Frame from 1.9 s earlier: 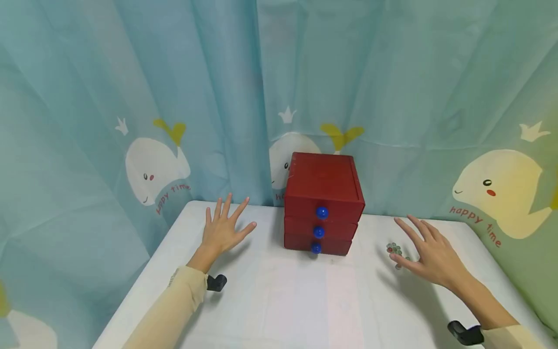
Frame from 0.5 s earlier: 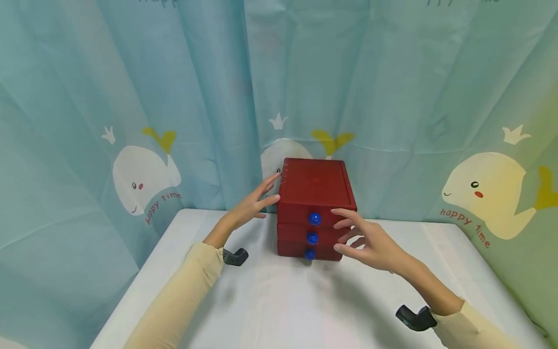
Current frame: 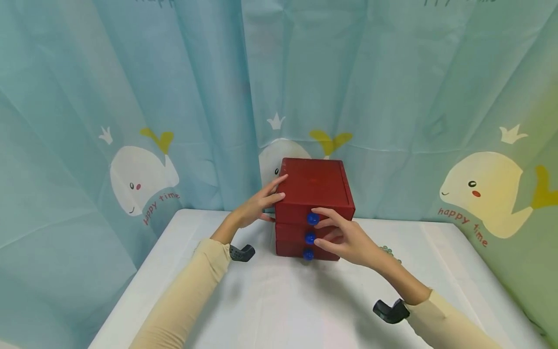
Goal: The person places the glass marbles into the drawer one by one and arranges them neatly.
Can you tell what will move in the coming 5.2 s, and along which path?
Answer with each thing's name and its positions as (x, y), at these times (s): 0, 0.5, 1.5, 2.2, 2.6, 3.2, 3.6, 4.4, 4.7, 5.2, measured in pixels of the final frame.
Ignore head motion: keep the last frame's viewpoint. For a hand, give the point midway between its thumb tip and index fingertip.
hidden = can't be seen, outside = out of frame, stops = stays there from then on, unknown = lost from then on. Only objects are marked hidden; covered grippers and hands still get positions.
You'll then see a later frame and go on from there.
red drawer with blue knob: (314, 216) (314, 216) (317, 216) (317, 217) (318, 221) (318, 226) (319, 230) (320, 238) stops
right hand: (315, 229) (315, 225) (316, 221) (316, 224) (318, 232) (319, 247) (320, 255) (322, 274) stops

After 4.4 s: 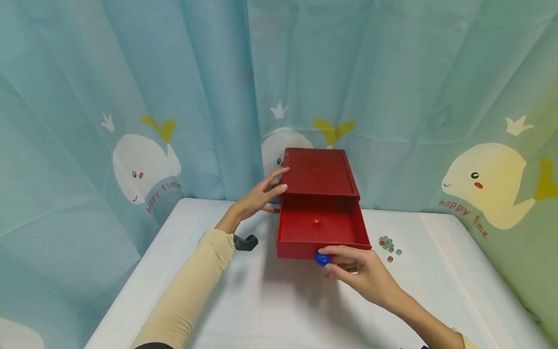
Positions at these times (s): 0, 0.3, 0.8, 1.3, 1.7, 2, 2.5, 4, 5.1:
right hand: (324, 263) (323, 266) (323, 266) (334, 269) (358, 273) (382, 262) (393, 243) (400, 243) (399, 257)

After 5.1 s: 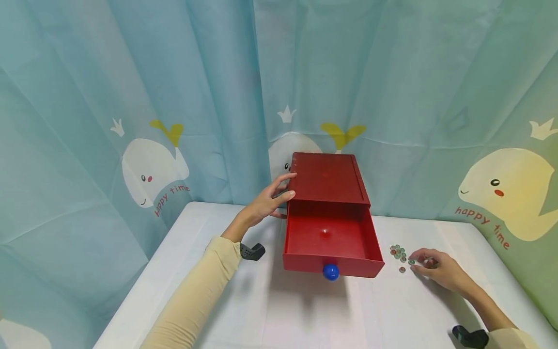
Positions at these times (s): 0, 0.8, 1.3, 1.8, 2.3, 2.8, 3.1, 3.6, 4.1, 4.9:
green glass marble: (412, 262) (412, 262) (412, 263) (414, 258) (417, 239) (414, 220) (412, 210) (409, 203) (388, 193) (339, 196)
right hand: (412, 266) (413, 266) (413, 266) (416, 261) (418, 243) (417, 224) (415, 215) (411, 208) (391, 197) (341, 200)

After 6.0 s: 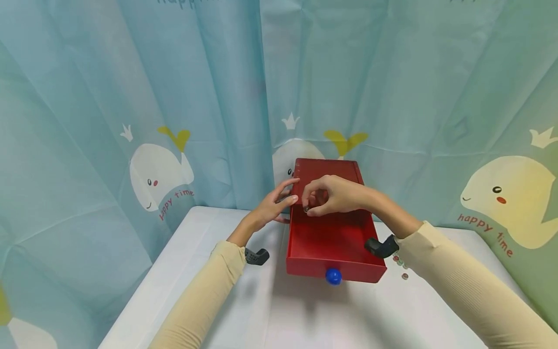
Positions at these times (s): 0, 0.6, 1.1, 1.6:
right hand: (307, 213) (307, 214) (310, 211) (329, 201)

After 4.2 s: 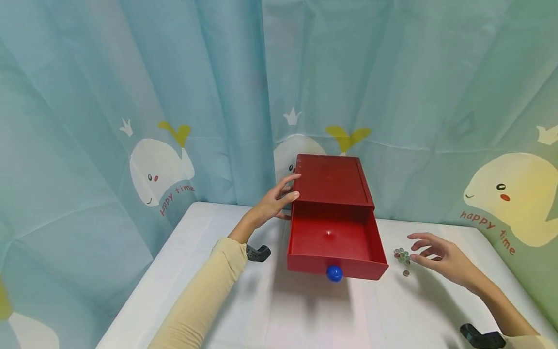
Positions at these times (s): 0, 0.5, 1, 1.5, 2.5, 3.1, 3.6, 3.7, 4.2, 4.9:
glass marble with red swirl: (405, 273) (405, 273) (405, 273) (407, 273) (407, 273) (407, 273) (407, 271) (406, 272) (410, 266) (415, 254)
right hand: (410, 250) (410, 264) (407, 274) (408, 276) (408, 276) (407, 277) (409, 276) (408, 275) (413, 271) (416, 257)

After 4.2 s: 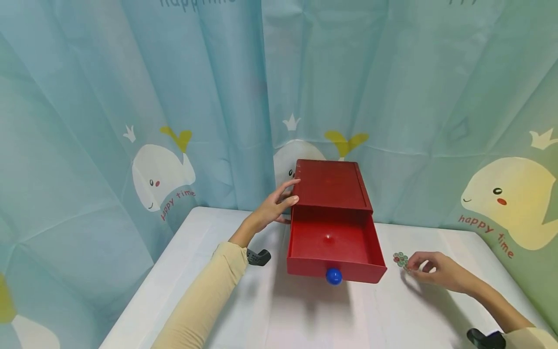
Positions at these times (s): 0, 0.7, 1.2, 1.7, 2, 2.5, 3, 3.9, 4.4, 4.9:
glass marble with red swirl: (408, 269) (413, 256) (415, 241) (418, 225) (418, 214) (415, 201) (409, 194) (371, 188) (346, 190) (321, 191)
right hand: (412, 274) (414, 260) (416, 246) (420, 230) (420, 221) (418, 208) (411, 199) (374, 193) (349, 195) (323, 196)

